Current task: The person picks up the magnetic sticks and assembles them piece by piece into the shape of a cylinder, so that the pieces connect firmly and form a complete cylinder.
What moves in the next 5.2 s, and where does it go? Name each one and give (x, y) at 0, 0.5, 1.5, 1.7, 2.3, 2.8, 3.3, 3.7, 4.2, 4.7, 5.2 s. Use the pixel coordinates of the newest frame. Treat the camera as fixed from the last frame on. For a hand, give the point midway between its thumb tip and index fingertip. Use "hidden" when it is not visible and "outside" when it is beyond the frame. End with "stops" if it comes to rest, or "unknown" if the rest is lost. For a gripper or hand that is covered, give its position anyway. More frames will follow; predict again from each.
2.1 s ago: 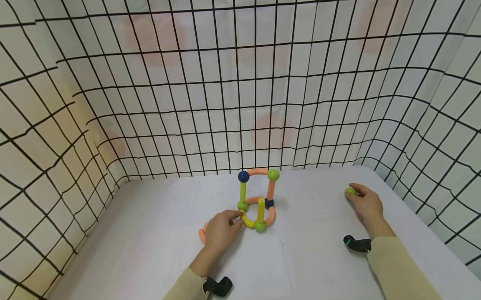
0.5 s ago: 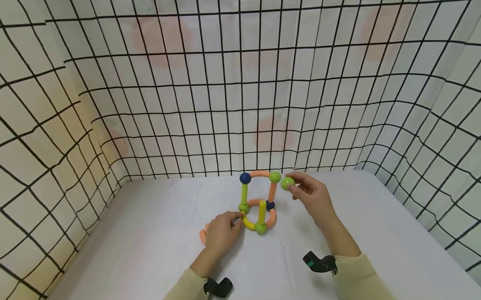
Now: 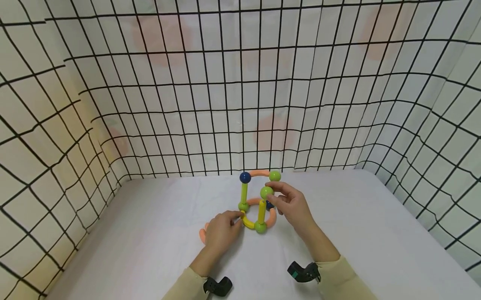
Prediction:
curved pink magnetic stick: (202, 237) (202, 237) (202, 237) (202, 237) (202, 237) (202, 237) (202, 237) (202, 237) (202, 237) (210, 236) (208, 228)
left hand: (246, 216) (246, 217) (246, 217) (246, 217) (246, 217) (246, 217) (231, 207) (214, 222) (213, 236) (212, 235) (210, 226)
right hand: (269, 190) (265, 194) (265, 217) (264, 220) stops

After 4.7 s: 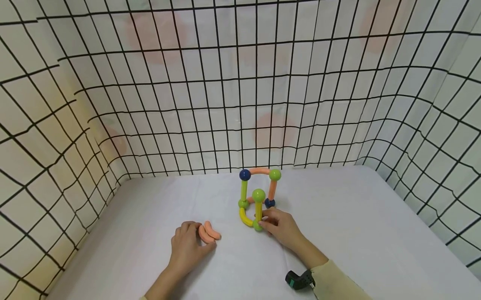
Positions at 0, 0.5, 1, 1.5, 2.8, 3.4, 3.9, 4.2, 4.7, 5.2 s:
curved pink magnetic stick: (204, 237) (202, 228) (212, 234) (212, 224) (242, 194) (243, 191) stops
left hand: (211, 234) (210, 225) (208, 224) (210, 216) (238, 185) (241, 185) stops

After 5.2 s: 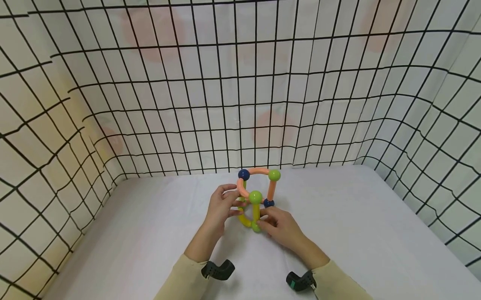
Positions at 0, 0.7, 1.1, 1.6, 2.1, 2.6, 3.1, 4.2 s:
green magnetic ball: (255, 197) (255, 197) (256, 198) (255, 198) (248, 196) (245, 193) (242, 191) (240, 189)
curved pink magnetic stick: (241, 188) (241, 188) (241, 189) (242, 189) (240, 183) (242, 179) stops
left hand: (242, 188) (252, 216) (261, 220) (261, 222) (255, 219) (250, 217) (248, 215) (247, 213)
right hand: (260, 218) (279, 198) (271, 196) (272, 197) (274, 202) (276, 207) (275, 210) (274, 211)

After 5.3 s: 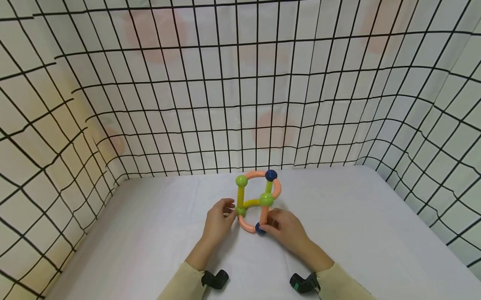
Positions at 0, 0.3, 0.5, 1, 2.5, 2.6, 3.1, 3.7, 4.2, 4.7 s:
curved pink magnetic stick: hidden hidden hidden (216, 229) (227, 220) (227, 220) (223, 221) (223, 217) (225, 211) (232, 201)
left hand: (239, 206) (240, 204) (235, 203) (216, 219) (228, 213) (228, 215) (227, 216) (228, 215) (229, 206) (235, 195)
right hand: (266, 225) (264, 227) (266, 222) (281, 203) (276, 203) stops

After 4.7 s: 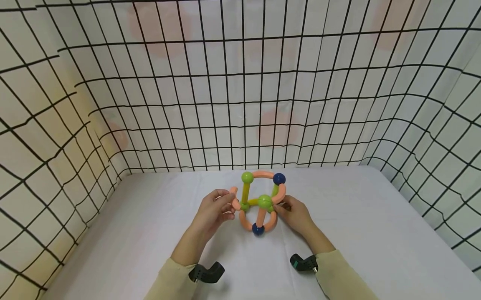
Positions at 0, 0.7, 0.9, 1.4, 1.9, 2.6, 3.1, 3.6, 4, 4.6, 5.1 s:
curved pink magnetic stick: (234, 199) (246, 191) stops
left hand: (237, 193) (247, 184) (249, 184) (246, 185) (246, 185) (245, 184) (247, 185) (245, 184) (241, 185) (242, 195) (246, 203)
right hand: (279, 203) (279, 203) (279, 204) (286, 196) (292, 183) (268, 199) (265, 199) (282, 186) (290, 181) (281, 183) (279, 183)

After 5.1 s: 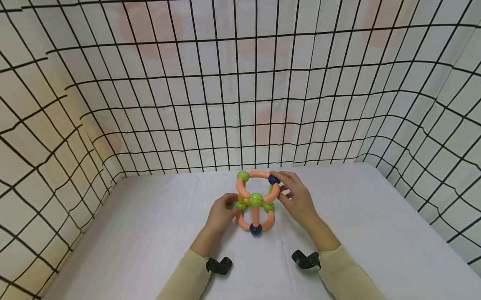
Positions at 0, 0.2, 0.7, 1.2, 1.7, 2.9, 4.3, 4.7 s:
green magnetic ball: (243, 177) (243, 177) (243, 176) (243, 177) (238, 181) (236, 183) (236, 189) (235, 190)
curved pink magnetic stick: (259, 174) (259, 174) (259, 174) (258, 175) (253, 175) (249, 174) (239, 176) (238, 176)
curved pink magnetic stick: (241, 189) (242, 189) (242, 189) (242, 191) (241, 194) (245, 193) (252, 194) (253, 195)
left hand: (243, 203) (244, 202) (244, 202) (245, 204) (244, 210) stops
right hand: (276, 182) (276, 181) (280, 181) (274, 205) (273, 204) (262, 219) (270, 213) (270, 212)

